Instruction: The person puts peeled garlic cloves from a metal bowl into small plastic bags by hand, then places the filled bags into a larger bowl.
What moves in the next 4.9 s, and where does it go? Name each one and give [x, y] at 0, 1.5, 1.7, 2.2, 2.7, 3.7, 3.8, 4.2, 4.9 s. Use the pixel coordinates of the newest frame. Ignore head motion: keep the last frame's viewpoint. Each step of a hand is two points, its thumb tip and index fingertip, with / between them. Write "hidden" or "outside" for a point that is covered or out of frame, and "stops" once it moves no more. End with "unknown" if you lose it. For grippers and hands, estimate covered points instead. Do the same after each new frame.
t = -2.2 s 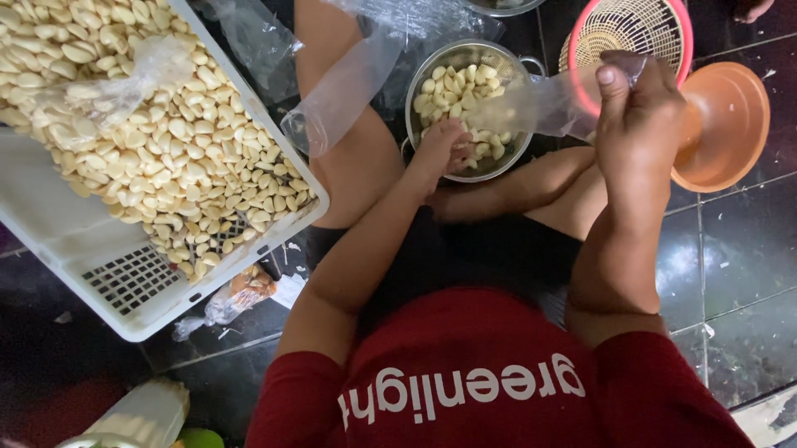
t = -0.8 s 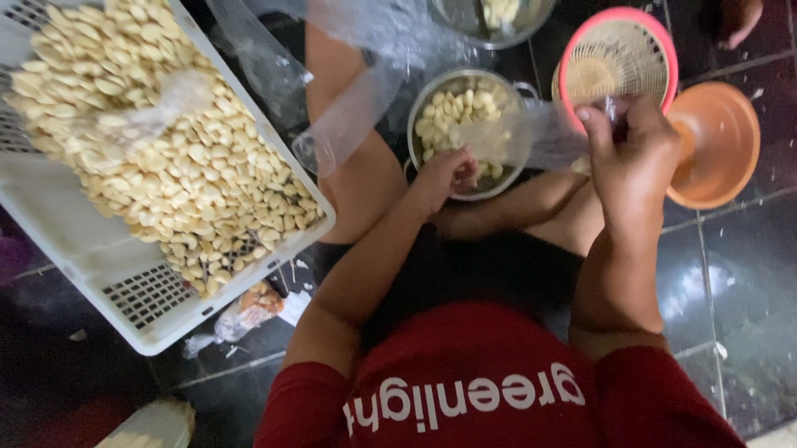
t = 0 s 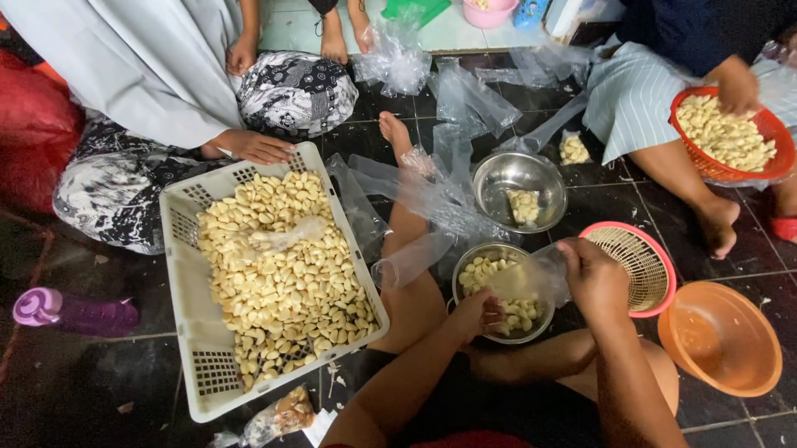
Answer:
clear plastic bag: [533, 276] [463, 158] [446, 146] hidden hidden hidden hidden hidden hidden
small clear plastic garlic bag: [523, 207] [523, 207] [523, 207] [515, 197] [512, 204] [501, 283] [501, 283] [492, 279] [509, 298]
left hand: [492, 289]/[501, 304] [501, 296]/[507, 305] [506, 300]/[508, 305] [514, 300]/[518, 308] [504, 297]/[509, 306] [478, 283]/[483, 279] [473, 282]/[480, 283] [473, 275]/[486, 277] [496, 279]/[498, 285]
right hand: [560, 246]/[565, 249] [490, 154]/[479, 158] [449, 173]/[436, 174] [498, 211]/[519, 185] [516, 203]/[513, 202] [570, 255]/[556, 258] [597, 252]/[582, 251] [526, 276]/[523, 272] [542, 311]/[530, 285]

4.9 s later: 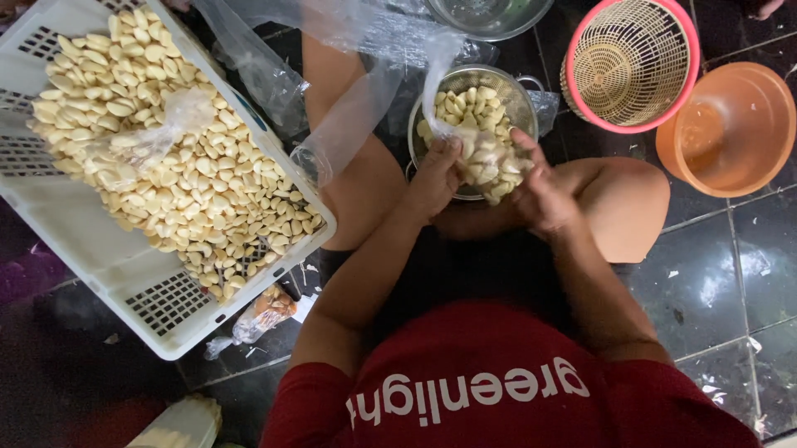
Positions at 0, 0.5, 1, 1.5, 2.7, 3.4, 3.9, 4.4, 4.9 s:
small clear plastic garlic bag: [483, 156] [506, 165] [520, 151] [541, 133] [537, 125] [523, 122] [517, 116] [515, 118] [534, 117]
left hand: [464, 133]/[467, 137] [455, 144]/[460, 148] [457, 146]/[466, 152] [461, 146]/[468, 152] [462, 147]/[459, 146] [461, 151]/[450, 144] [460, 148]/[454, 137] [457, 141]/[461, 140] [448, 136]/[453, 140]
right hand: [525, 172]/[510, 129] [509, 190]/[522, 153] [518, 174]/[533, 136] [534, 149]/[554, 108] [528, 132]/[559, 99] [523, 108]/[557, 105] [531, 99]/[544, 117] [546, 104]/[542, 85] [582, 89]/[598, 96]

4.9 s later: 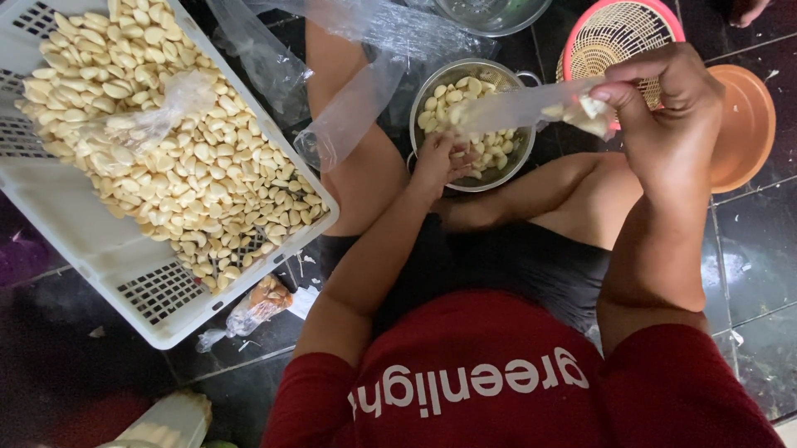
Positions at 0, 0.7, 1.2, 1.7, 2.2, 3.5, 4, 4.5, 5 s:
small clear plastic garlic bag: [542, 107] [513, 114] [523, 111] [513, 37] outside outside outside outside hidden
small clear plastic garlic bag: hidden hidden hidden hidden outside outside outside [484, 159] [478, 204]
left hand: [453, 129]/[456, 134] [556, 146]/[570, 152] [513, 169]/[518, 175] [501, 170]/[499, 173] [507, 171]/[505, 168] [502, 160]/[501, 159] [504, 158]/[501, 157] [507, 161]/[486, 137] [476, 185]/[464, 196]
right hand: [596, 74]/[611, 80] [556, 87]/[574, 90] [565, 68]/[575, 51] [578, 9]/[587, 14] outside outside outside [494, 153]/[496, 149] [464, 173]/[469, 160]

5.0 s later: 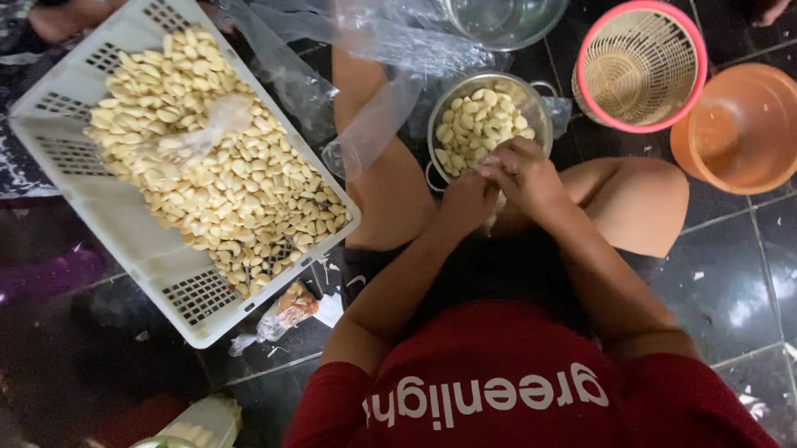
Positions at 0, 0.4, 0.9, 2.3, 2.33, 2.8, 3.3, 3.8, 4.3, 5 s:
small clear plastic garlic bag: [496, 199] [494, 178] [506, 180] [550, 158] [548, 162] [574, 174] [578, 181] [488, 166] [463, 153] [536, 152]
left hand: [495, 183]/[483, 193] [502, 158]/[487, 175] [516, 161]/[519, 178] [533, 187]/[535, 173] [534, 188]/[536, 174] [572, 198]/[541, 220] [553, 218]/[554, 223] [511, 131]/[487, 144] [419, 120]/[425, 136] [455, 140]/[464, 141]
right hand: [480, 167]/[485, 153] [507, 135]/[507, 139] [548, 78]/[546, 87] [553, 166]/[571, 126] [550, 163]/[563, 134] [614, 141]/[562, 161] [690, 105]/[645, 122] [512, 144]/[466, 157] [503, 150]/[484, 159] [546, 154]/[571, 128]

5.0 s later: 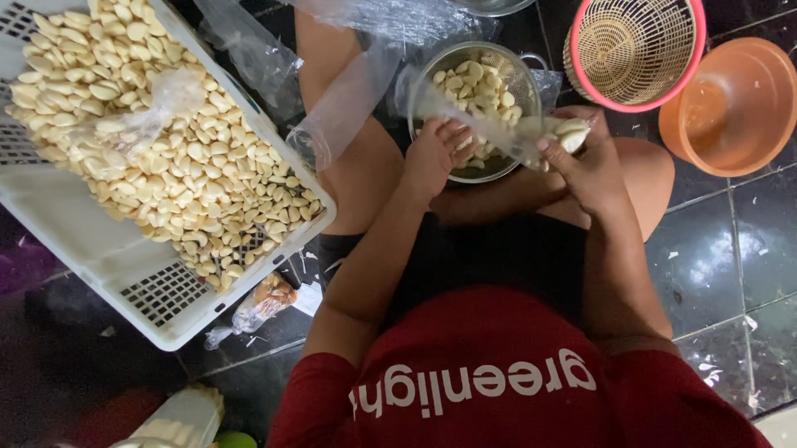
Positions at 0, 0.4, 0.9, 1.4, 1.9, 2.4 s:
small clear plastic garlic bag: [523, 137] [530, 122] [535, 103] [554, 107] [584, 108] [531, 113]
left hand: [438, 120]/[448, 120] [458, 133]/[467, 134] [458, 128]/[461, 123] [471, 125]/[458, 105] [488, 156]/[469, 109] [479, 165]/[457, 113]
right hand: [535, 143]/[561, 114] [541, 125]/[578, 91] [550, 100]/[580, 72] [573, 100]/[608, 71] [612, 104]/[654, 74] [577, 91]/[574, 84]

